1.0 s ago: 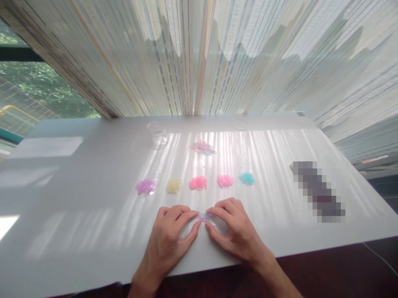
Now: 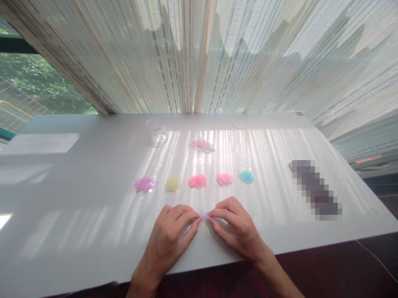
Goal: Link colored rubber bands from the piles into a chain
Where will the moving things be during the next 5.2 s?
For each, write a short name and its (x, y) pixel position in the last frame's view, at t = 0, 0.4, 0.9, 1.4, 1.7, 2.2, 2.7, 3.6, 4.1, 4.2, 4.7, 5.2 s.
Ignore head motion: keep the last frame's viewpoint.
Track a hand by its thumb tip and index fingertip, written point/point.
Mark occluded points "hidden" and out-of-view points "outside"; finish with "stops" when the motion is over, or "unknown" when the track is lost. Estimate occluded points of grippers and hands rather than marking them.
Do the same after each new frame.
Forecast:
small multicolored bunch of rubber bands: (203, 216) (204, 215) (207, 214) (208, 214) (209, 215) (210, 215) (209, 215) (208, 218) (209, 220) (209, 220) (205, 214) (195, 217)
left hand: (196, 217)/(200, 221) (200, 217)/(201, 210) (200, 216)/(204, 214) (202, 213)/(203, 210) (203, 215)/(205, 216) (204, 215)/(206, 217) (203, 215)/(206, 215) (198, 213)/(202, 215) (198, 212)/(202, 214) (198, 213)/(202, 214) (196, 207)/(198, 197) (187, 216)/(191, 214)
right hand: (212, 217)/(208, 217) (214, 215)/(209, 215) (215, 214)/(210, 214) (218, 210)/(214, 211) (217, 212)/(213, 211) (217, 214)/(214, 212) (217, 213)/(214, 213) (233, 181)/(232, 182) (233, 182)/(231, 183) (233, 183)/(231, 182) (215, 202)/(208, 201) (202, 211)/(195, 212)

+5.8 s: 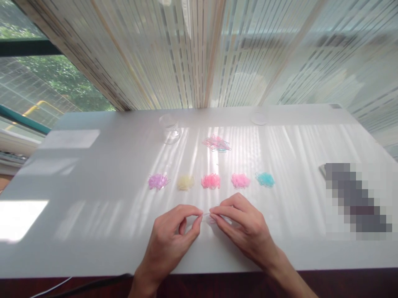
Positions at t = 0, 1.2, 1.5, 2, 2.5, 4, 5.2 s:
small multicolored bunch of rubber bands: (208, 219) (221, 220) stops
left hand: (198, 218)/(202, 217) (157, 188)/(156, 182) (158, 188)/(156, 181) (207, 218)/(211, 210) (213, 217)/(218, 217) (211, 216)/(214, 215) (212, 213)/(216, 216)
right hand: (216, 213)/(211, 212) (234, 209)/(229, 211) (234, 209)/(228, 210) (236, 224)/(229, 214) (229, 219)/(224, 214) (233, 214)/(229, 216) (233, 214)/(227, 215)

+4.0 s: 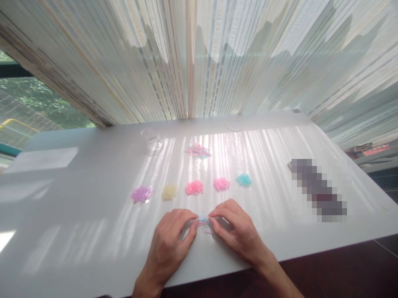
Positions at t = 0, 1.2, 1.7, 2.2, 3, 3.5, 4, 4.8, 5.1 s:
left hand: (194, 221)/(198, 220) (195, 219)/(199, 221) (129, 201)/(129, 201) (140, 199)/(138, 198) (197, 223)/(202, 222) (196, 223)/(201, 224) (194, 222)/(198, 223) (193, 220)/(198, 221) (193, 219)/(198, 219)

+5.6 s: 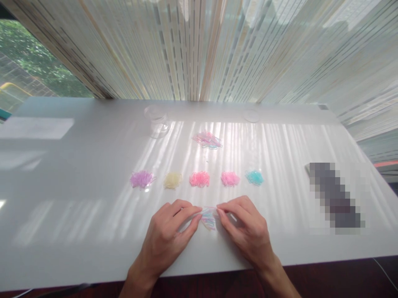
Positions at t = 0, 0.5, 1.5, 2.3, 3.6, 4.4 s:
left hand: (196, 215)/(201, 212) (194, 215)/(201, 215) (196, 214)/(201, 215) (195, 215)/(201, 216) (198, 220)/(204, 221) (197, 220)/(202, 221)
right hand: (223, 208)/(219, 209) (243, 184)/(240, 185) (235, 186)/(231, 185) (210, 185)/(205, 187) (212, 219)/(208, 216) (213, 219)/(208, 218)

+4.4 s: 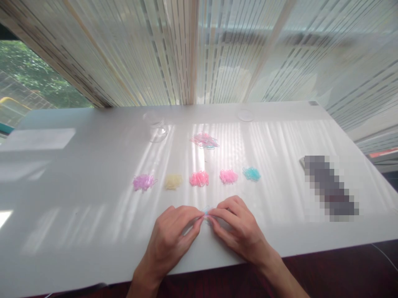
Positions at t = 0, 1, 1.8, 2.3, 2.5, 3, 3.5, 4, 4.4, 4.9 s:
right hand: (214, 216)/(208, 214) (214, 217)/(209, 217) (229, 201)/(225, 202) (239, 181)/(237, 181) (234, 182)/(232, 183) (207, 181)/(204, 185) (205, 185)/(204, 185) (203, 181)/(200, 185) (202, 178)/(200, 180) (201, 179)/(195, 182)

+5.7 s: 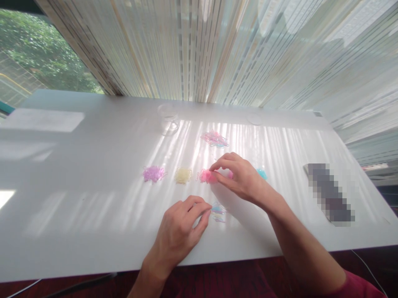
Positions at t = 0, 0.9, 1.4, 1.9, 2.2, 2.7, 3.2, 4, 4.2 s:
light pink rubber band: hidden (221, 198) (222, 199) (242, 180) (241, 178) (244, 177) (225, 188) hidden hidden
left hand: (206, 210)/(211, 210) (212, 198)/(217, 197) (210, 203)/(217, 200) (213, 200)/(215, 195) (212, 200)/(214, 196) (211, 199)/(213, 198) (215, 191)/(217, 188) (207, 185)/(210, 184) (207, 185)/(210, 183)
right hand: (213, 174)/(210, 175) (224, 198)/(223, 197) (227, 199)/(224, 196) (245, 181)/(244, 181) (245, 179)/(243, 180) (247, 180)/(245, 181) (231, 191)/(231, 190) stops

